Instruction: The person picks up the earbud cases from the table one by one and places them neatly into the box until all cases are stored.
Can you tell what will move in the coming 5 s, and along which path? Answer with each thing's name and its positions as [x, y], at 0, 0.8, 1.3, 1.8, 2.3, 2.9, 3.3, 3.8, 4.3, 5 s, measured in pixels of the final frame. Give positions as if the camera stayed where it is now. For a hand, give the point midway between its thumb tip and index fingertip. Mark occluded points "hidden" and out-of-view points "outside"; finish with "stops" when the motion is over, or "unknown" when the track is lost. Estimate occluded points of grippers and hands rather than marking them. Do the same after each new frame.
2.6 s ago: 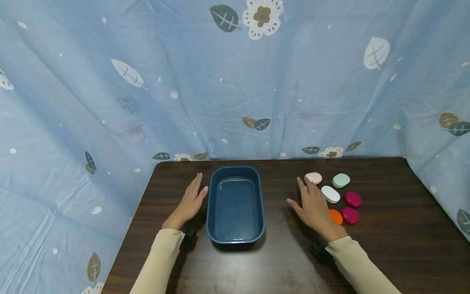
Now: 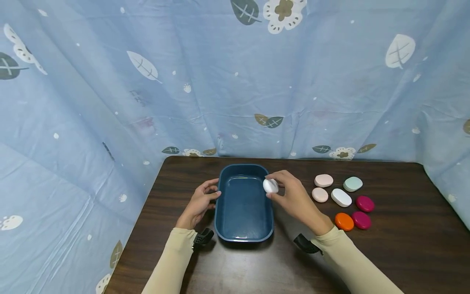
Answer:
round white earbud case: [270, 186] [244, 181] [239, 179] [238, 180] [233, 184] stops
right hand: [266, 188] [239, 180] [235, 179] [233, 180] [238, 178] [260, 177] [285, 181] [309, 191] [322, 197] [321, 199]

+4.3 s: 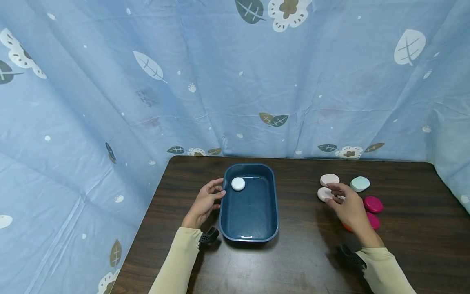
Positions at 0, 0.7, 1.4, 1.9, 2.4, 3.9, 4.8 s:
round pale pink earbud case: [325, 194] [325, 194] [323, 195] [320, 197] [311, 192] [267, 178] [255, 175]
right hand: [328, 195] [327, 196] [321, 197] [318, 199] [309, 194] [264, 180] [252, 176]

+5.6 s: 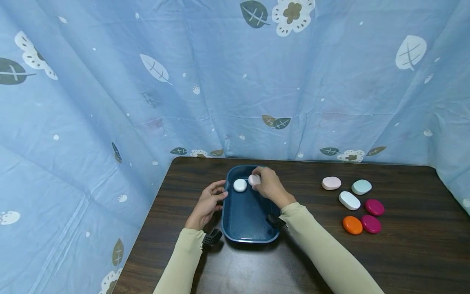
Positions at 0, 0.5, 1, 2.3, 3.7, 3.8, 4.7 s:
orange earbud case: [352, 225] [352, 225] [352, 225] hidden [349, 222] [347, 222] [330, 212]
right hand: [251, 181] [251, 181] [263, 175] [325, 197] [346, 224] [345, 224] [326, 214]

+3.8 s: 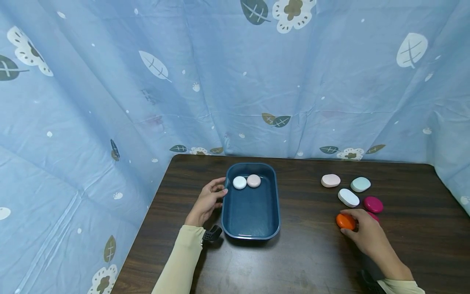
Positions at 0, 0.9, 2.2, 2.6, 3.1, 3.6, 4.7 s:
orange earbud case: [346, 221] [328, 212] [286, 196] [272, 194] [256, 189] [248, 189] [240, 197]
right hand: [344, 223] [325, 213] [282, 199] [268, 198] [251, 192] [243, 192] [236, 194]

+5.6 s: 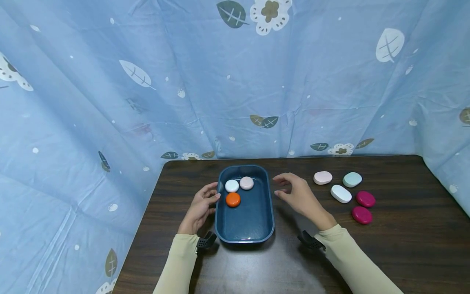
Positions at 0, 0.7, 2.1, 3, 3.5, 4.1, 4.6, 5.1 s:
oblong white earbud case: [341, 194] [341, 194] [341, 194] [337, 195] [322, 194] [303, 191] [287, 188] [271, 186]
right hand: [275, 187] [320, 189] [346, 198] [337, 196] [322, 195] [303, 192] [287, 189] [271, 188]

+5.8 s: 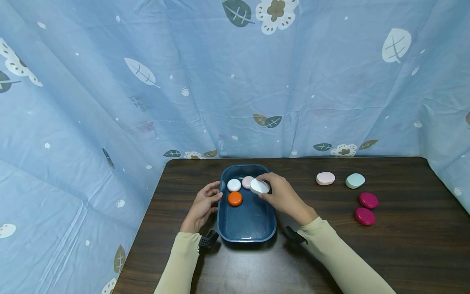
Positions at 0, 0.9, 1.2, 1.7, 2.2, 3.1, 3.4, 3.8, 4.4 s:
oblong white earbud case: [259, 187] [250, 191] [250, 192] [254, 196] stops
right hand: [257, 189] [248, 192] [247, 194] [248, 192] [272, 185] [338, 195] [352, 199] [363, 204] [366, 212]

